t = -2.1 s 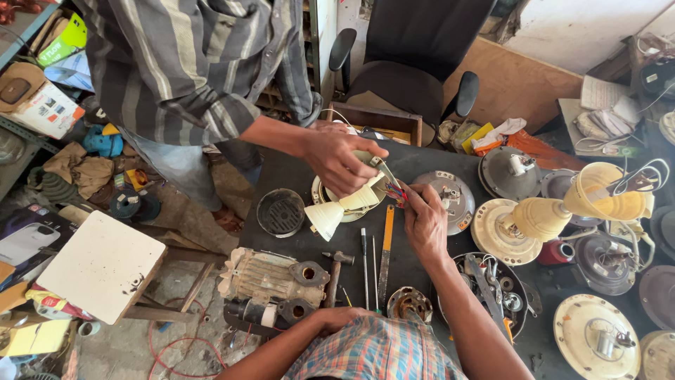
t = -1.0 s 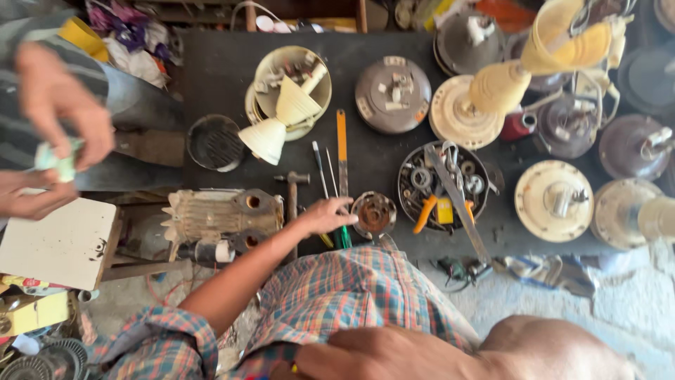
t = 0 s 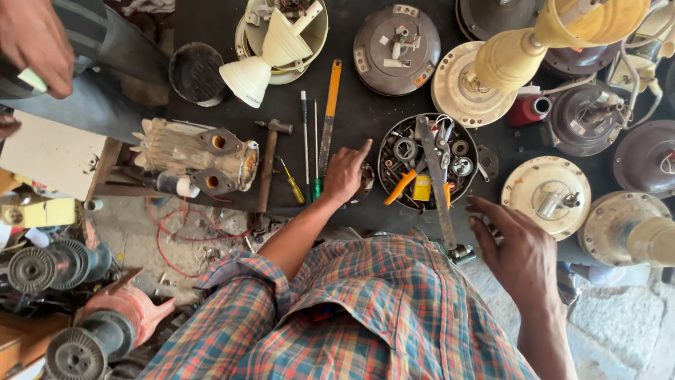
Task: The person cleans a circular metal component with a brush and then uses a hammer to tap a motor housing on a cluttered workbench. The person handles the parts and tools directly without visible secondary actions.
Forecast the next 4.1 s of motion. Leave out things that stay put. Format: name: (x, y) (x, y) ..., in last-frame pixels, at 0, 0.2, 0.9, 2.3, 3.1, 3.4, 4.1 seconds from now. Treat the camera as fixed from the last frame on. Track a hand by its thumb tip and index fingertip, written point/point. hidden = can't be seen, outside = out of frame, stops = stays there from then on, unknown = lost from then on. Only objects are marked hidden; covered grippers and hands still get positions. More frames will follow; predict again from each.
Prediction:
round rusty metal end cover: (360, 180) (360, 180) (360, 180) (360, 180) (360, 180) (360, 180) (352, 197)
long flat metal file: (437, 183) (437, 183) (437, 183) (437, 183) (435, 182) (440, 192) (483, 169)
left hand: (358, 166)/(369, 135) (363, 172)/(361, 135) (342, 176)/(342, 157) (356, 157)/(357, 125) (349, 200)/(332, 160) (347, 187)/(333, 148) (351, 198)/(348, 178)
right hand: (470, 219)/(470, 198) (480, 220)/(477, 199) (474, 235)/(467, 221) (468, 254)/(464, 241) (439, 230)/(453, 206) (444, 232)/(456, 221) (433, 213)/(435, 213)

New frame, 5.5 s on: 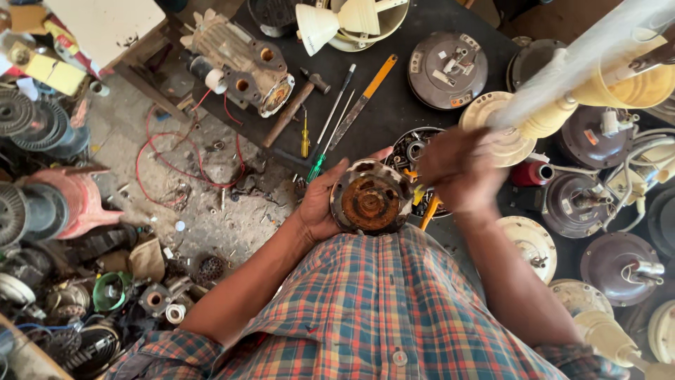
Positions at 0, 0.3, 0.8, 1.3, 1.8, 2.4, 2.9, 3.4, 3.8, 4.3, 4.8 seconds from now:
round rusty metal end cover: (370, 197) (374, 203) (370, 200) (369, 201) (369, 206) (368, 202) (360, 199) (357, 197) (354, 187) (352, 180) (352, 172)
long flat metal file: (533, 93) (508, 99) (531, 104) (539, 104) (530, 104) (515, 102) (500, 79) (447, 85) (508, 65) (503, 69) (495, 70)
left hand: (347, 155)/(389, 153) (351, 164)/(390, 161) (349, 169)/(386, 164) (347, 172)/(384, 165) (347, 173)/(383, 165) (344, 174)/(380, 166) (328, 167)/(364, 154) (325, 159)/(358, 140) (318, 158)/(353, 133) (315, 154)/(350, 125) (315, 146)/(352, 116)
right hand: (501, 142)/(464, 166) (484, 136)/(453, 168) (491, 132)/(463, 168) (499, 125)/(470, 165) (480, 139)/(461, 168) (458, 150)/(439, 176) (475, 129)/(442, 123) (444, 112)/(420, 146) (465, 101)/(435, 134) (473, 101)/(442, 133) (468, 102)/(443, 124)

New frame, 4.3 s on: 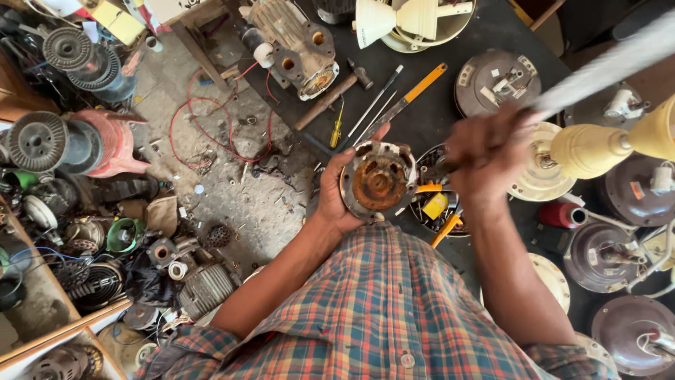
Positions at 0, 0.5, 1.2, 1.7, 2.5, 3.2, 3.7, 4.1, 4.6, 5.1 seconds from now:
round rusty metal end cover: (379, 180) (380, 173) (383, 158) (381, 156) (373, 153) stops
long flat metal file: (554, 101) (547, 101) (537, 99) (566, 102) (582, 116) (592, 169) (564, 132) (590, 136) (603, 155) (562, 125)
left hand: (346, 149)/(386, 128) (348, 141)/(390, 120) (345, 134)/(392, 105) (343, 132)/(387, 103) (333, 122)/(375, 96) (347, 119)/(368, 96) (346, 120)/(368, 100) (340, 123)/(367, 103) stops
right hand: (517, 127)/(478, 153) (513, 127)/(480, 145) (517, 129)/(478, 149) (523, 131)/(487, 148) (558, 147)/(496, 150) (520, 174)/(466, 177) (528, 149)/(467, 162) (543, 154)/(474, 166) (548, 157)/(479, 176) (523, 140)/(462, 158)

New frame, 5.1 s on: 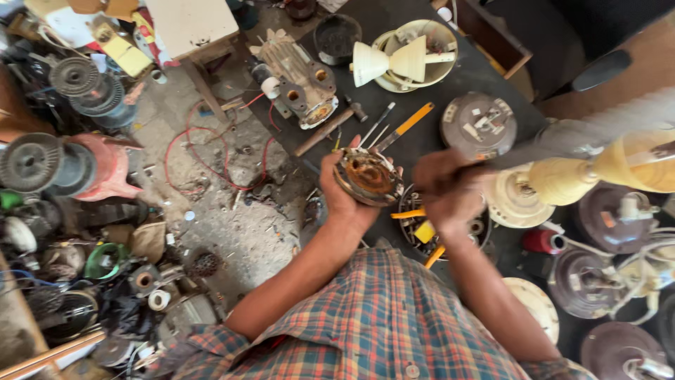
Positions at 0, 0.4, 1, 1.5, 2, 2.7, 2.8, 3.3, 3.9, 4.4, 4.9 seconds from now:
long flat metal file: (533, 153) (547, 196) (560, 199) (555, 144) (433, 142) (435, 148) (460, 131) (414, 177) (405, 181) (419, 160) (448, 155)
left hand: (336, 150)/(358, 133) (339, 146)/(370, 133) (339, 151)/(365, 133) (336, 156)/(364, 139) (341, 156)/(372, 133) (335, 154)/(365, 130) (334, 154)/(365, 128) (341, 156)/(374, 129) (343, 159)/(378, 133) (349, 163)/(383, 132) (334, 158)/(369, 126)
right hand: (500, 166)/(448, 182) (519, 185)/(459, 198) (458, 181)/(443, 192) (505, 156)/(464, 170) (404, 201)/(409, 191) (418, 198)/(423, 192) (425, 192)/(424, 178) (404, 197)/(408, 189) (409, 204)/(417, 194) (414, 206)/(418, 207) (414, 199)/(416, 185)

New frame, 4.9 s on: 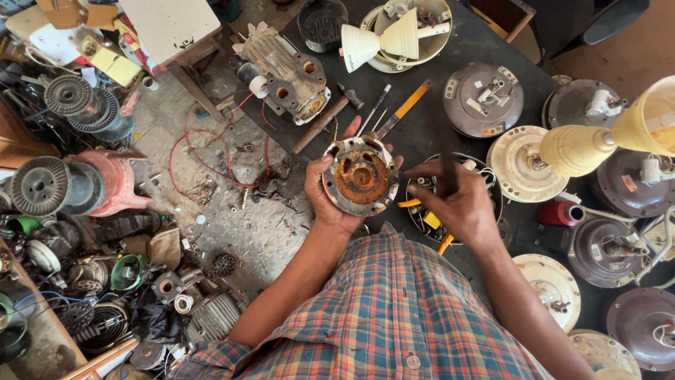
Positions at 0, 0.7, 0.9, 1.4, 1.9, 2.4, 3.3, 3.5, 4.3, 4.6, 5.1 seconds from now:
round rusty metal end cover: (360, 176) (365, 182) (366, 182) (366, 186) (370, 187) (371, 188) (371, 192) (371, 192) (380, 196) (381, 196) (385, 200)
long flat metal file: (444, 142) (362, 183) (379, 156) (510, 83) (416, 132) (421, 168) (447, 139) (442, 106) (383, 133) (403, 144) (389, 143)
left hand: (325, 158)/(359, 119) (331, 158)/(367, 127) (332, 159)/(369, 128) (334, 163)/(371, 136) (337, 162)/(374, 137) (344, 164)/(374, 136) (345, 167)/(373, 144) (341, 167)/(373, 144) (345, 164)/(388, 145) (348, 163)/(392, 145) (354, 166)/(397, 155)
right hand: (413, 192)/(414, 176) (403, 198)/(407, 174) (407, 181)/(413, 170) (447, 139)/(446, 138) (404, 202)/(414, 190) (408, 196)/(414, 193) (438, 171)/(443, 164) (451, 154)/(453, 139) (401, 184)/(412, 176) (408, 179)/(414, 175) (401, 175)/(405, 163)

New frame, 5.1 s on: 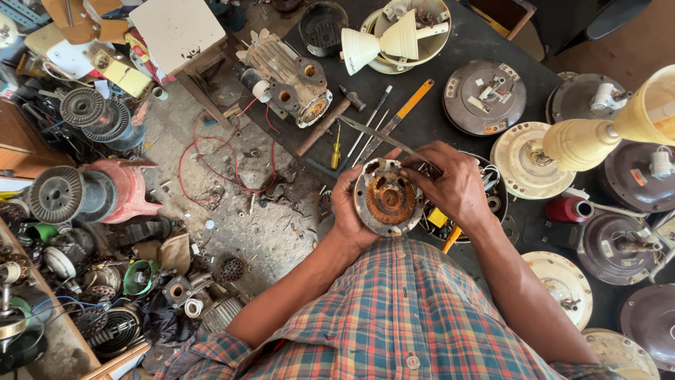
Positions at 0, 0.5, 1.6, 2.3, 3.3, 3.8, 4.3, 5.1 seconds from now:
round rusty metal end cover: (388, 197) (388, 200) (392, 211) (394, 208) (388, 204) (377, 187) (376, 162) (372, 153)
long flat metal file: (390, 141) (374, 154) (342, 184) (391, 128) (425, 124) (473, 176) (468, 177) (434, 171)
left hand: (356, 165)/(399, 153) (359, 167)/(394, 160) (370, 171)/(398, 171) (375, 171)/(405, 174) (383, 195)/(383, 191) (375, 181)/(373, 178) (376, 155)/(371, 147) (370, 178)/(364, 124)
right hand: (403, 173)/(407, 160) (407, 171)/(413, 158) (396, 194)/(397, 169) (403, 175)/(402, 165) (415, 172)/(412, 164) (455, 196)/(471, 185) (457, 195)/(471, 185) (434, 198)/(444, 176)

